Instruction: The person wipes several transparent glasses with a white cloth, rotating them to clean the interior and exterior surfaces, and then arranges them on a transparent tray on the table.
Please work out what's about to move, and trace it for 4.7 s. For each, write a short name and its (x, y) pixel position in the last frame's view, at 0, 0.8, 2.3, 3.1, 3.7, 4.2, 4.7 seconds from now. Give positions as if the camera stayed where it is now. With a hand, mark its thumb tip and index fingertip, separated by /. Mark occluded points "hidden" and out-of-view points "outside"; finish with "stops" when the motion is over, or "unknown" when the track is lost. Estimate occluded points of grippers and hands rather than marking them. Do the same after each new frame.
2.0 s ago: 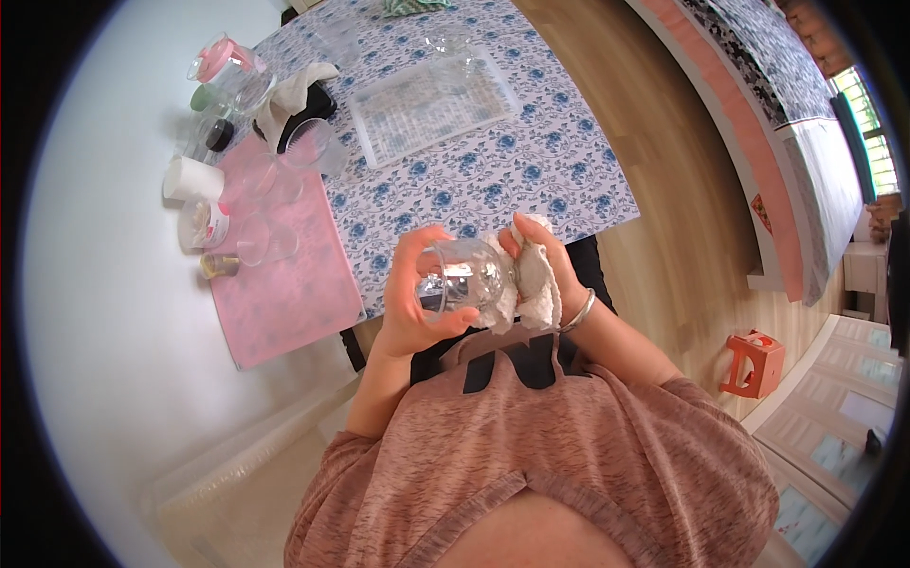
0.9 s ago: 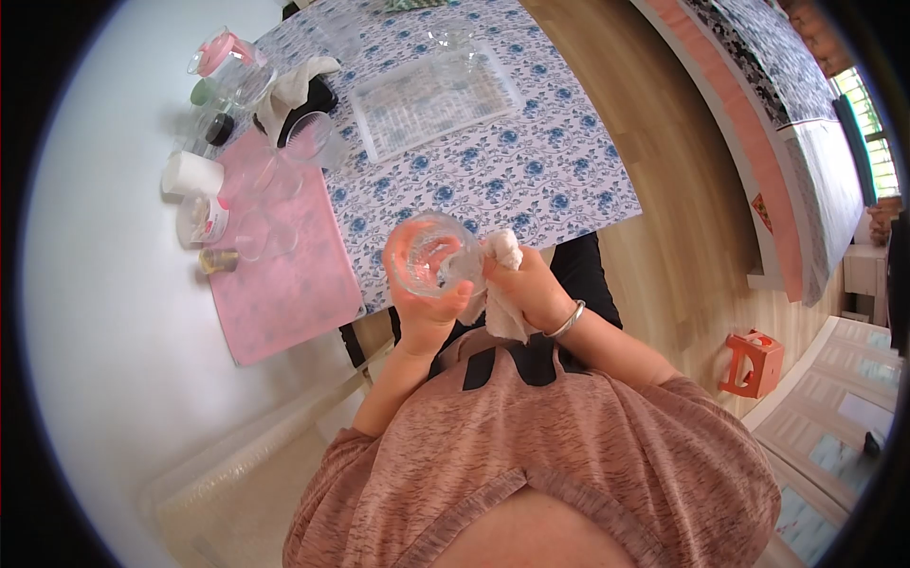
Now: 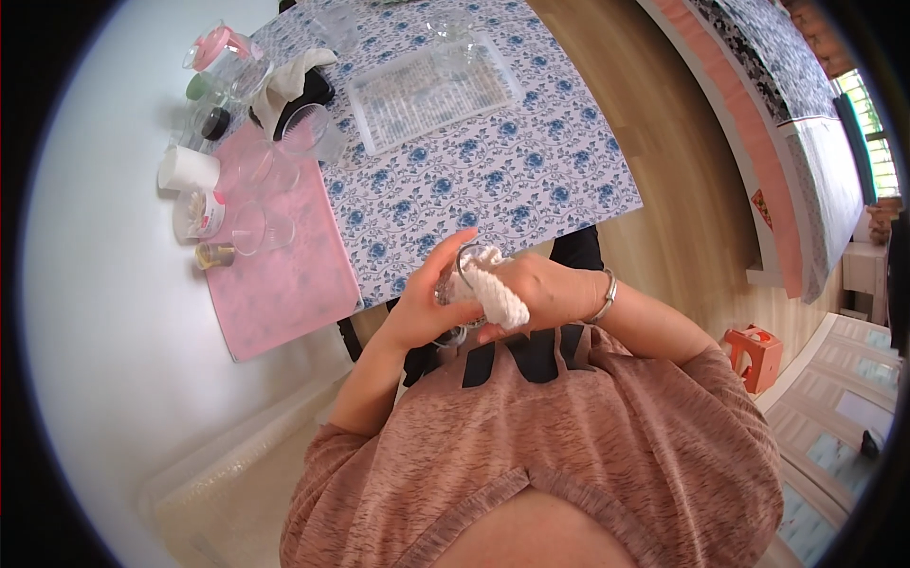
white cloth: (488, 287) (518, 273) (509, 279) (505, 268) (502, 273) (512, 272) (486, 271)
clear stemmed glass: (464, 287) (466, 255) (478, 249) (475, 241) (471, 241) (464, 246) (453, 243)
left hand: (488, 307)/(473, 232) (429, 264)/(462, 217) (467, 244)/(464, 218) (481, 251)/(466, 213) (474, 253)/(465, 217) (477, 282)/(462, 211) (460, 244)/(443, 219)
right hand: (491, 345)/(479, 304) (521, 232)/(488, 238) (470, 302)/(457, 264) (477, 293)/(464, 255) (480, 297)/(464, 266) (501, 295)/(484, 256) (474, 297)/(459, 280)

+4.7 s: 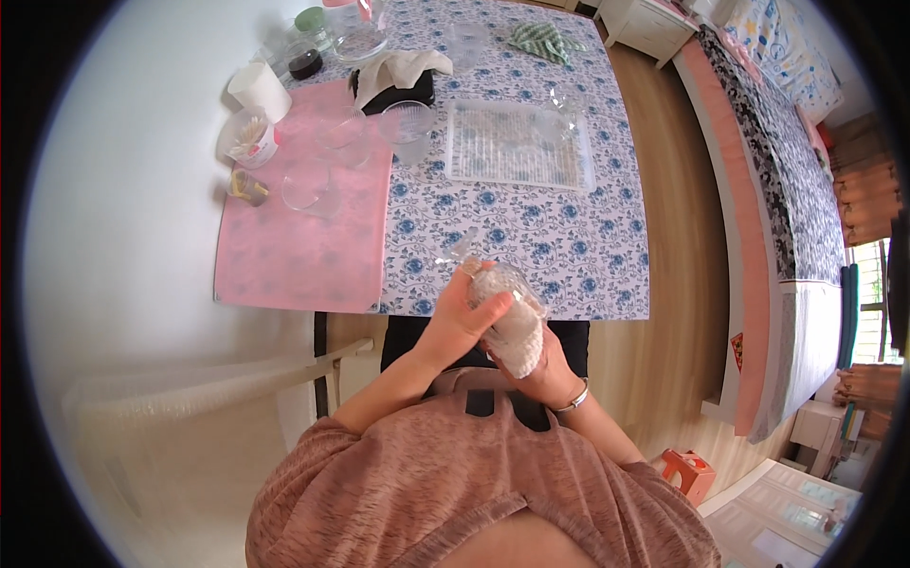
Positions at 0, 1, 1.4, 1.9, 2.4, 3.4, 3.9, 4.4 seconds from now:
white cloth: (513, 327) (528, 295) (528, 303) (544, 310) (551, 325) (458, 316) (404, 324) (432, 317)
clear stemmed glass: (496, 291) (525, 307) (519, 335) (509, 346) (501, 347) (350, 269) (286, 248) (292, 243)
left hand: (507, 296)/(492, 266) (529, 348)/(507, 259) (498, 322)/(516, 277) (501, 357)/(504, 282) (506, 360)/(507, 294) (377, 282)/(326, 232) (308, 251)/(261, 224) (312, 233)/(265, 200)
right hand: (492, 345)/(488, 325) (540, 289)/(533, 272) (539, 312)/(526, 285) (539, 340)/(547, 311) (553, 291)/(540, 308) (449, 282)/(446, 283) (382, 304)/(383, 298) (424, 286)/(416, 289)

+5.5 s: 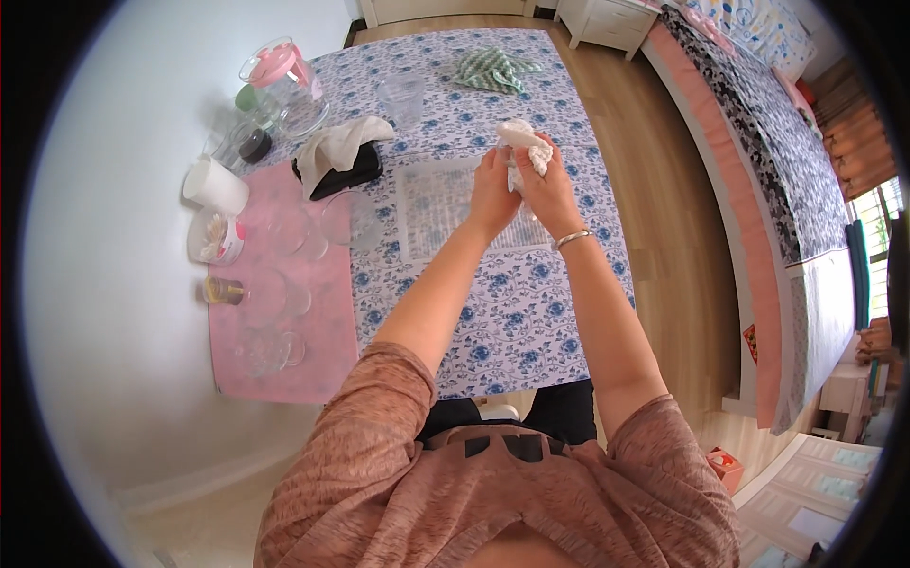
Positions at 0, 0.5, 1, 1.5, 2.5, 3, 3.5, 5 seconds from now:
white cloth: (523, 146) (584, 223) (494, 366) (500, 418) (495, 419) (498, 418) (481, 417) (565, 353)
clear stemmed glass: (513, 182) (474, 218) (471, 331) (451, 394) (444, 400) (450, 395) (442, 392) (459, 377)
left hand: (522, 184)/(515, 147) (454, 209)/(472, 199) (451, 320)/(469, 316) (422, 385)/(467, 355) (425, 384)/(452, 365) (428, 373)/(458, 361) (424, 360)/(454, 358) (485, 412)/(449, 336)
right hand: (517, 151)/(528, 139) (626, 222)/(586, 204) (465, 394)/(467, 349) (455, 433)/(455, 384) (464, 425)/(456, 396) (460, 427)/(456, 395) (447, 436)/(444, 399) (512, 393)/(535, 350)

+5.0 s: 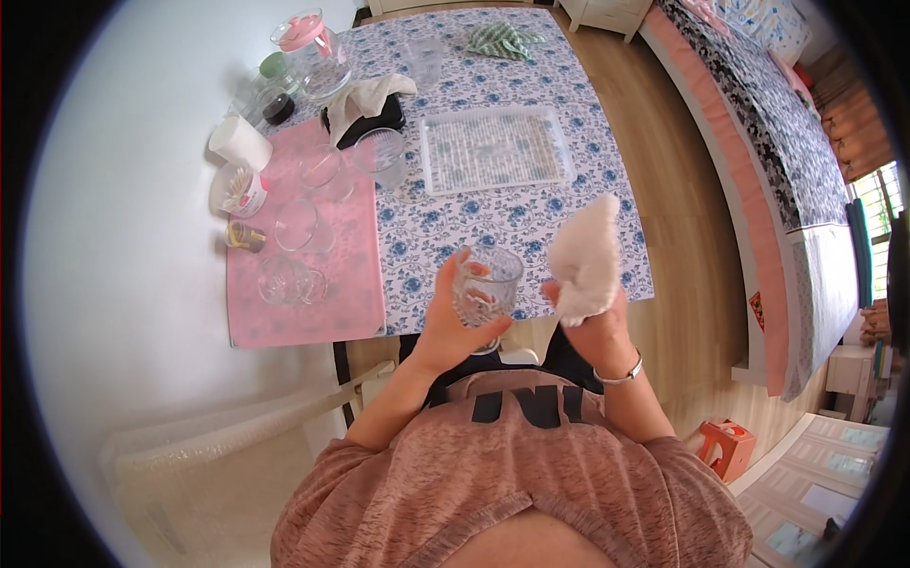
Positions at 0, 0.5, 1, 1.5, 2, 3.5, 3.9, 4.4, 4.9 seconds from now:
white cloth: (586, 260) (531, 265) (499, 319) (544, 317) (547, 290) (512, 292) (513, 325) (525, 327) (539, 330)
clear stemmed glass: (485, 291) (498, 292) (457, 268) (477, 272) (492, 284) (484, 315) (479, 311) (486, 317) (491, 319)
left hand: (512, 326)/(474, 253) (517, 339)/(472, 248) (452, 263)/(459, 237) (438, 267)/(484, 252) (462, 304)/(477, 239) (503, 334)/(500, 265) (496, 339)/(522, 283) (473, 331)/(478, 294) (430, 295)/(452, 272)
right hand: (538, 303)/(558, 258) (548, 277)/(509, 261) (473, 366)/(475, 325) (500, 342)/(510, 287) (566, 272)/(547, 258) (512, 340)/(500, 310) (489, 357)/(485, 339) (521, 316)/(503, 310) (548, 302)/(518, 299)

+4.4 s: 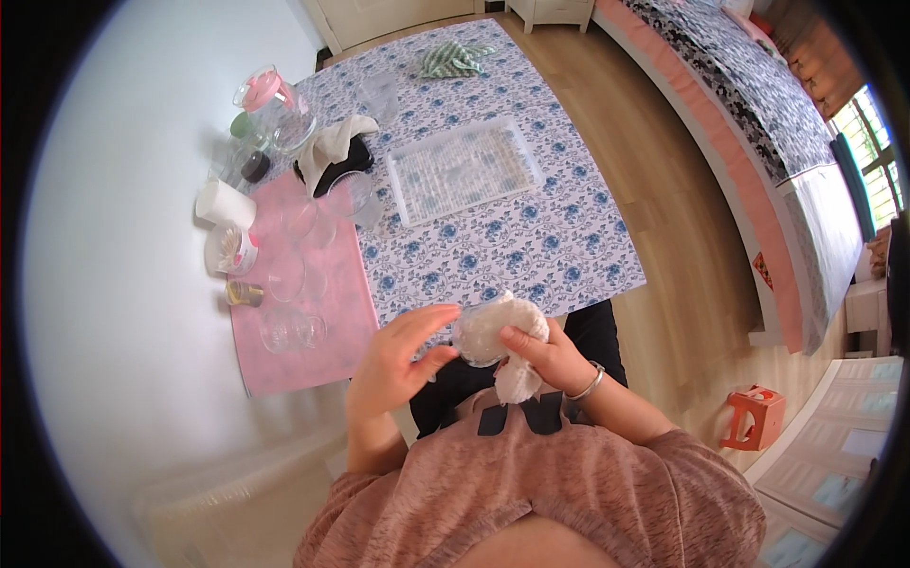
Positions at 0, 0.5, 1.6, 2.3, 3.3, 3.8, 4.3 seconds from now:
white cloth: (512, 338) (526, 339) (508, 351) (506, 354) (492, 333) (488, 331) (501, 340)
clear stemmed glass: (472, 335) (475, 336) (467, 330) (462, 333) (462, 317) (461, 316) (467, 321)
left hand: (459, 350)/(458, 315) (413, 324)/(430, 298) (473, 365)/(463, 297) (481, 371)/(461, 294) (458, 314)/(457, 292) (451, 301)/(469, 294) (459, 319)/(461, 285)
right hand: (504, 328)/(489, 326) (529, 310)/(502, 312) (509, 339)/(480, 321) (499, 342)/(475, 323) (473, 364)/(465, 335) (471, 360)/(467, 333) (488, 333)/(474, 315)

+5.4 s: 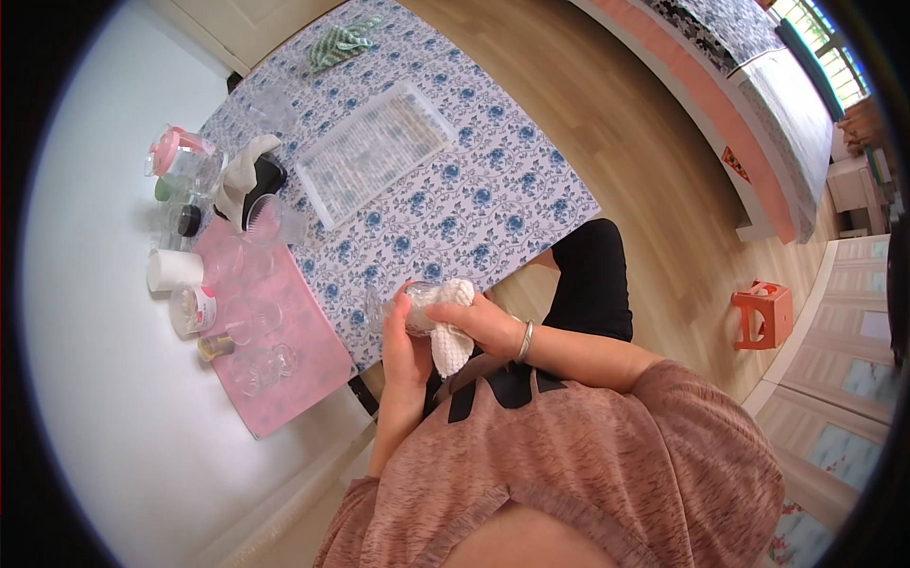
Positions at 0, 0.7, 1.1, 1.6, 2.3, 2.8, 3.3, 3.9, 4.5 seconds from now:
white cloth: (449, 321) (437, 323) (451, 329) (457, 324) (457, 338) (428, 318) (428, 303) (464, 313) (461, 312)
clear stemmed glass: (415, 308) (408, 313) (407, 315) (408, 308) (407, 332) (394, 321) (397, 319) (419, 328) (413, 336)
left hand: (401, 299)/(415, 283) (388, 298)/(416, 291) (384, 324)/(400, 277) (376, 308)/(402, 276) (371, 309)/(399, 283) (367, 300)/(394, 290) (376, 306)/(396, 290) (422, 315)/(429, 286) (411, 315)/(423, 295)
right hand: (431, 308)/(421, 307) (434, 353)/(427, 332) (433, 334)/(417, 316) (432, 337)/(417, 315) (432, 340)/(418, 322) (437, 357)/(428, 334) (424, 357)/(420, 290) (440, 277)/(435, 272) (429, 277)/(423, 273)

